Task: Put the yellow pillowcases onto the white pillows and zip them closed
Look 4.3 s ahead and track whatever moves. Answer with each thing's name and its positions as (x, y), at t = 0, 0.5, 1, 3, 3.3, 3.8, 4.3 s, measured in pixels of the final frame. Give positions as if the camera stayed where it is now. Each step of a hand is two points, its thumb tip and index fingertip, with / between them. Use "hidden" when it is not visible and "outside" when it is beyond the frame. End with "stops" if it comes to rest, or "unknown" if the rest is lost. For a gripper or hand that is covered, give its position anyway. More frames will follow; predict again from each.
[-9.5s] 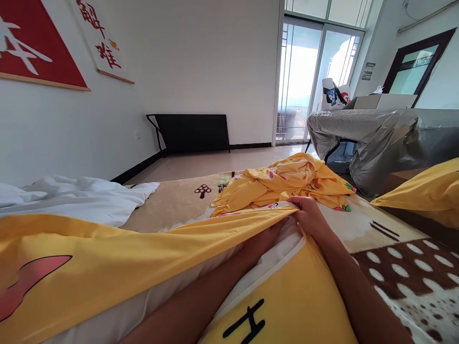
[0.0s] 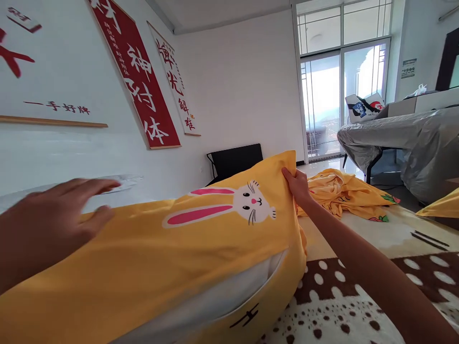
white pillow in yellow rabbit pillowcase: (169, 263) (189, 265) (205, 258) (181, 254) (190, 254) (182, 264) (173, 264)
right hand: (282, 169)/(284, 178) (304, 199)/(296, 191) (294, 249)/(289, 247) (308, 241)/(307, 243) (301, 235)/(296, 234) (271, 280)/(262, 254) (274, 282)/(272, 282)

